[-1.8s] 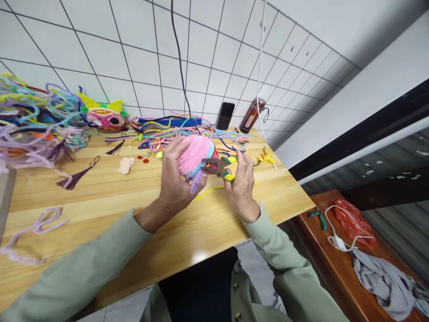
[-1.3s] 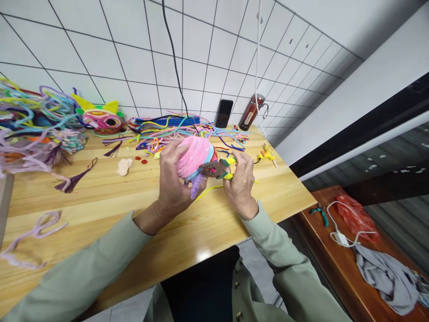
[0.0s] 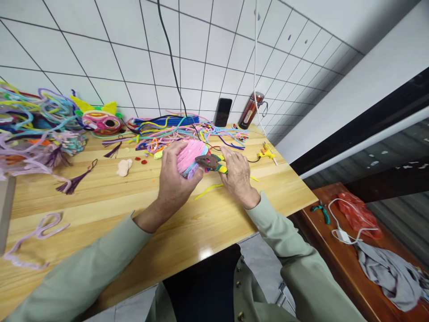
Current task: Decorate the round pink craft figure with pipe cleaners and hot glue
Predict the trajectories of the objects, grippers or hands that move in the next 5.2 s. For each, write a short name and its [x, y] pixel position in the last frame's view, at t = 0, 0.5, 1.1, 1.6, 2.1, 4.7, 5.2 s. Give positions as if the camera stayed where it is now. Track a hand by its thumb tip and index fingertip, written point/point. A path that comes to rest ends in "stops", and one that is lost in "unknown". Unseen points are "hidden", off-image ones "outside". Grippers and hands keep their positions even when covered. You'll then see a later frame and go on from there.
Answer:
round pink craft figure with purple ears: [192, 157] [194, 160] [194, 159] [198, 163] [200, 164] [199, 181] [195, 180]
pliers with yellow and green handles: [219, 165] [223, 166] [281, 178] stops
left hand: [197, 168]/[187, 144] [198, 169]/[191, 147] [199, 165]/[189, 147] [203, 172]/[195, 150] [203, 172]/[198, 151] [205, 167]/[192, 171] [203, 171]/[198, 170]
right hand: [220, 165]/[217, 147] [221, 173]/[225, 147] [278, 183]/[283, 178] [233, 176]/[232, 170] [213, 172]/[209, 176] [206, 179]/[208, 168] [207, 173]/[208, 168]

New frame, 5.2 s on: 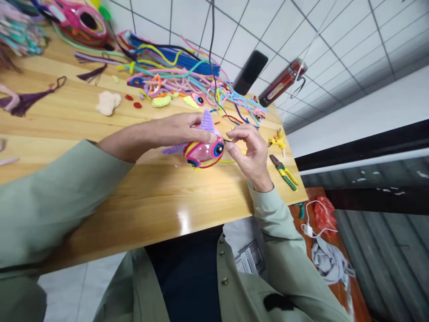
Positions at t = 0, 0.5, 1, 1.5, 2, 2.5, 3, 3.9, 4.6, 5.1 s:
left hand: [217, 140]/[208, 137] [215, 150]/[204, 143] [213, 149]/[206, 143] [215, 148]/[209, 135] [218, 151]/[213, 139] [218, 155]/[214, 140] [217, 154]/[214, 142] [218, 155]/[216, 143] [216, 155]/[215, 142] [214, 151]/[212, 144]
right hand: [223, 143]/[223, 138] [218, 147]/[217, 151] [219, 147]/[217, 153] [218, 151]/[219, 152] [221, 149]/[215, 150] [223, 148]/[217, 151] [222, 150]/[216, 153] [222, 149]/[219, 153] [225, 148]/[223, 152] [228, 152]/[218, 147]

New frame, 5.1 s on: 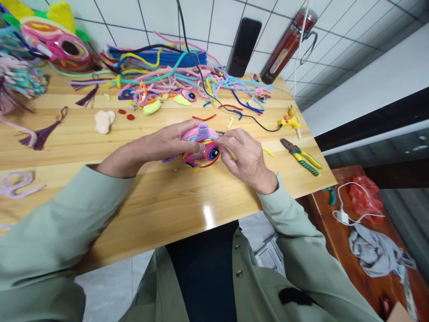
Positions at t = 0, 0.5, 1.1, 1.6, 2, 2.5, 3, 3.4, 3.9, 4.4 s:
right hand: [223, 148]/[211, 144] [218, 153]/[208, 141] [214, 159]/[207, 140] [214, 157]/[211, 137] [218, 150]/[217, 136] [216, 152]/[215, 137] [217, 153]/[215, 138] [215, 154]/[215, 139] [215, 154]/[215, 138] [212, 155]/[216, 138]

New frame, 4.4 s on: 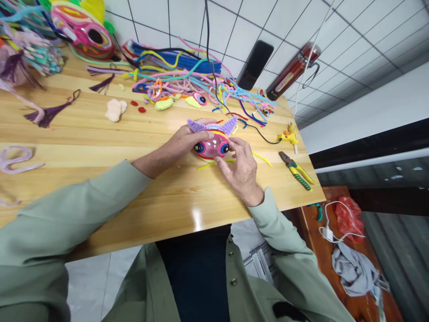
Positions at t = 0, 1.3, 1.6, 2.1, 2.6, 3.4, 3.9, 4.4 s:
left hand: [217, 137]/[220, 125] [219, 137]/[218, 127] [221, 134]/[220, 126] [222, 129]/[220, 125] [219, 122]/[220, 125] [212, 138]/[220, 129] [218, 133]/[216, 126] [207, 124]/[195, 115]

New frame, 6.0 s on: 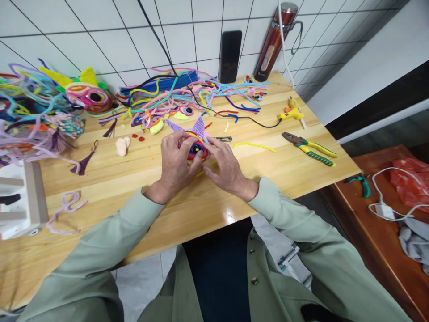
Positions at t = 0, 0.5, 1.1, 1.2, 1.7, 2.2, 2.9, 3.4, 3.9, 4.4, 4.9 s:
left hand: [201, 151]/[198, 141] [200, 152]/[197, 140] [189, 144]/[189, 139] [188, 142]/[188, 139] [193, 146]/[187, 139] [192, 146]/[186, 139] stops
right hand: [202, 165]/[198, 143] [203, 165]/[194, 146] [201, 151]/[193, 144] [198, 145]/[195, 141] [196, 145]/[196, 139] [196, 146]/[193, 137] stops

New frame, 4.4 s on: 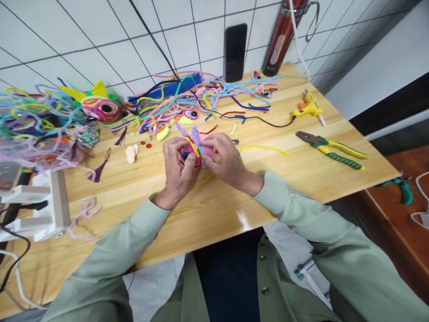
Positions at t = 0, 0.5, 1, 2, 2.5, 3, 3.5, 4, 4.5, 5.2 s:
round pink craft figure with purple ears: [195, 153] [196, 154] [195, 153] [199, 152] [200, 152] [198, 152] [200, 150] stops
yellow hot glue gun: [309, 109] [309, 109] [309, 109] [307, 102] [306, 100] [287, 110] [241, 135] [225, 151] [220, 156] [221, 155]
left hand: [193, 155]/[188, 145] [194, 154]/[188, 144] [193, 154]/[189, 144] [195, 157]/[190, 143] [196, 155]/[193, 144] [200, 156]/[193, 144] [203, 155]/[196, 140] [211, 153]/[199, 138] stops

